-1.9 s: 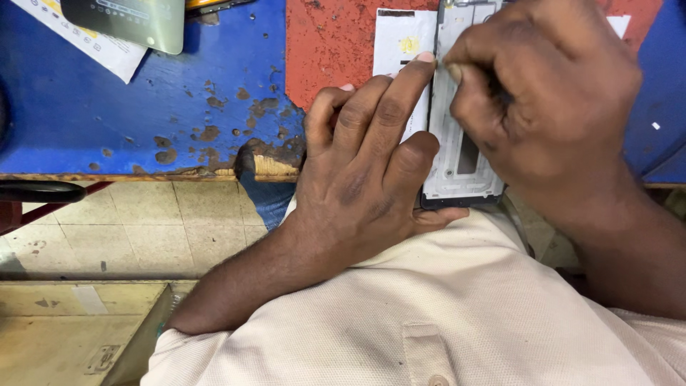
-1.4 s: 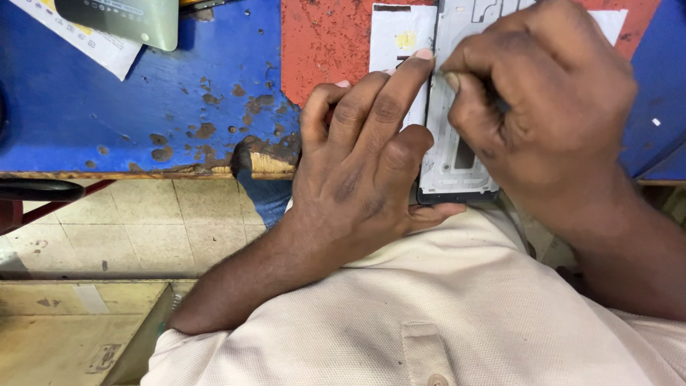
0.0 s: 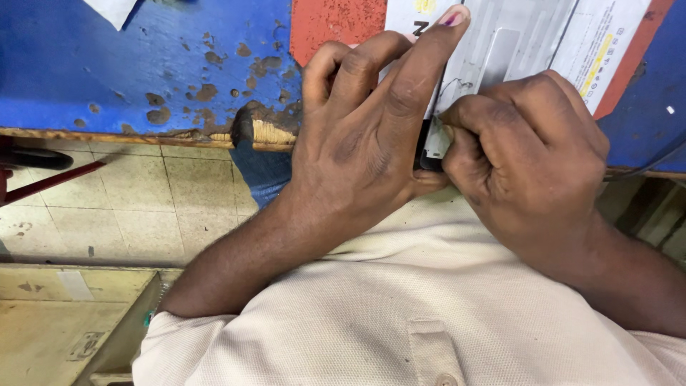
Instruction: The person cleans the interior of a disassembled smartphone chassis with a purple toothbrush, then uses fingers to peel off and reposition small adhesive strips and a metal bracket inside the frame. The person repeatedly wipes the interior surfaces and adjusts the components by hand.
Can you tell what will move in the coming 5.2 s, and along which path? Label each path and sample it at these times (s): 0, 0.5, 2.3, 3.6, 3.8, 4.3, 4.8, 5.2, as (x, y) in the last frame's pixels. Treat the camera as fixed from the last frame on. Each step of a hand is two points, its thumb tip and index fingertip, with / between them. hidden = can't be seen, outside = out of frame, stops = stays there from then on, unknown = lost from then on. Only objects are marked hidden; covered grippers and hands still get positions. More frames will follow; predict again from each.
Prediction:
smartphone chassis with silver interior: (504, 48) (497, 60) (470, 75) (463, 75) (457, 75) (463, 70) stops
purple toothbrush: hidden hidden hidden (647, 32) (519, 36) outside (613, 150) (597, 128)
small metal scraper blade: (436, 118) (430, 156) (607, 102) stops
left hand: (460, 175)/(432, 41) (434, 165)/(434, 40) (450, 112)/(496, 84) (435, 139)/(442, 116) (435, 132)/(438, 118) (451, 127)/(472, 97) (404, 151)/(391, 15) (408, 145)/(388, 14)
right hand: (464, 126)/(463, 116) (451, 152)/(446, 146) outside (590, 64)/(602, 51) (547, 61)/(558, 43) (655, 81)/(666, 84) (608, 147)/(616, 146) (613, 143)/(621, 144)

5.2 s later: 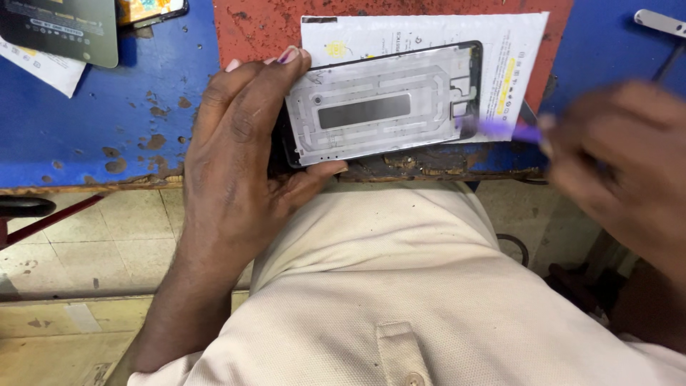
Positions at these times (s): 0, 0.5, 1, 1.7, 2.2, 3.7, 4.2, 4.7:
smartphone chassis with silver interior: (381, 105) (380, 103) (378, 102) (379, 95) (378, 101) (343, 108) (357, 101) (340, 110)
purple toothbrush: (536, 134) (475, 142) (627, 98) (580, 142) (373, 156) (317, 96) (576, 43) (336, 77)
left hand: (348, 170)/(291, 69) (338, 162)/(282, 69) (336, 167)/(278, 76) (340, 162)/(279, 72) (320, 160)/(261, 85) (330, 161)/(193, 78) (337, 164)/(187, 91) (331, 166)/(184, 73)
right hand: (551, 147)/(559, 147) (505, 168)/(502, 147) (591, 132)/(596, 120) (582, 151)/(589, 134) (419, 174)/(407, 151) (355, 110)/(349, 100) (547, 95)/(543, 81) (396, 102)/(389, 94)

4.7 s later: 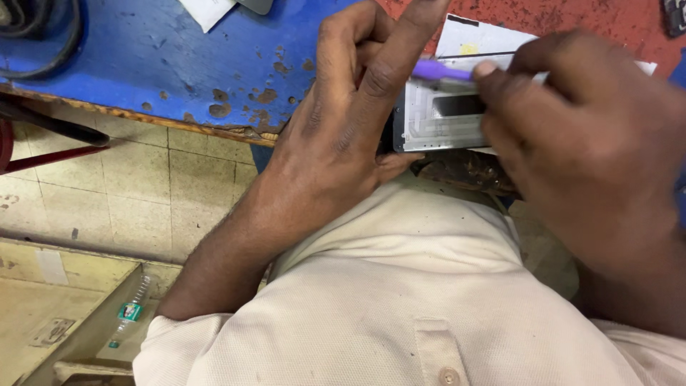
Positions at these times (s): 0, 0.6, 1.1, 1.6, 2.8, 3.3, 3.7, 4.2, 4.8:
smartphone chassis with silver interior: (472, 105) (504, 107) (533, 106) (520, 109) (545, 116) stops
purple toothbrush: (472, 75) outside outside outside hidden hidden hidden hidden hidden
small metal scraper blade: (609, 154) (609, 154) (643, 148) hidden (468, 84) (458, 98) (460, 90) (457, 100) (454, 119)
left hand: (425, 158)/(419, 29) (419, 166)/(449, 63) (458, 161)/(482, 77) (478, 215)/(478, 210) (459, 168)/(464, 38) (455, 167)/(462, 37) (452, 167)/(461, 33) (449, 165)/(462, 34) (445, 160)/(468, 49)
right hand: (511, 112)/(508, 103) (673, 134)/outside (654, 155)/(663, 159) (506, 209)/(519, 193) (497, 98)/(494, 93) (499, 118)/(489, 99) (499, 111)/(486, 95) (492, 116)/(489, 107) (482, 124)/(483, 119)

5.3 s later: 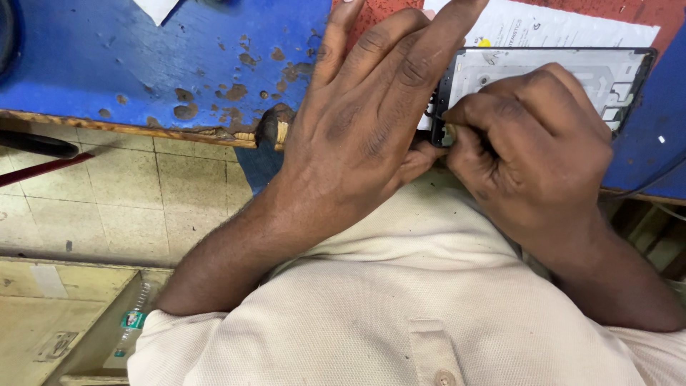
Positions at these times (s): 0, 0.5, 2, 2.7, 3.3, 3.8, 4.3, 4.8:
smartphone chassis with silver interior: (541, 92) (542, 91) (587, 35) (583, 52) (654, 2) hidden outside outside
purple toothbrush: hidden hidden outside outside outside (586, 87) (626, 30) (658, 15)
left hand: (438, 148)/(461, 20) (432, 151)/(449, 21) outside unknown
right hand: (461, 120)/(465, 113) (464, 130)/(466, 124) outside outside outside (575, 91)/(602, 68) (493, 67)/(505, 48) (514, 78)/(542, 47)

